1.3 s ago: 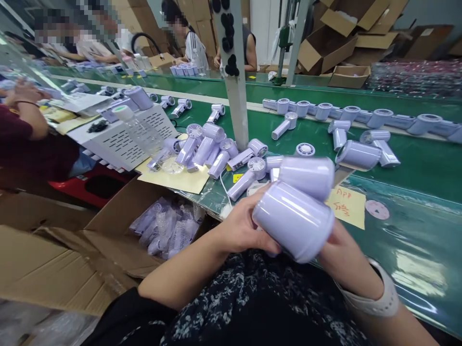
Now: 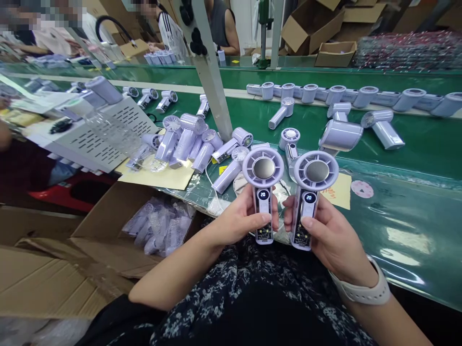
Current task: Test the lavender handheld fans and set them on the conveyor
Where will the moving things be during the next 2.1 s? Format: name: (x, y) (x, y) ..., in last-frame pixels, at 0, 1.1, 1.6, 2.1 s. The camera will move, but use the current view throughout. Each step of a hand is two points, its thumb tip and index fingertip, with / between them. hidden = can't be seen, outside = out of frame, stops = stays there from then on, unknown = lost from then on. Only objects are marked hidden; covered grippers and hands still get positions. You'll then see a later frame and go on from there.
lavender handheld fan: (263, 192) (261, 188) (274, 201) (272, 201)
lavender handheld fan: (310, 195) (311, 196) (323, 208) (322, 216)
left hand: (275, 215)/(272, 197) (275, 206)/(269, 191) (262, 195)/(267, 182) (271, 197)/(284, 207)
right hand: (299, 213)/(291, 200) (306, 206)/(296, 201) (330, 206)/(308, 199) (330, 199)/(309, 216)

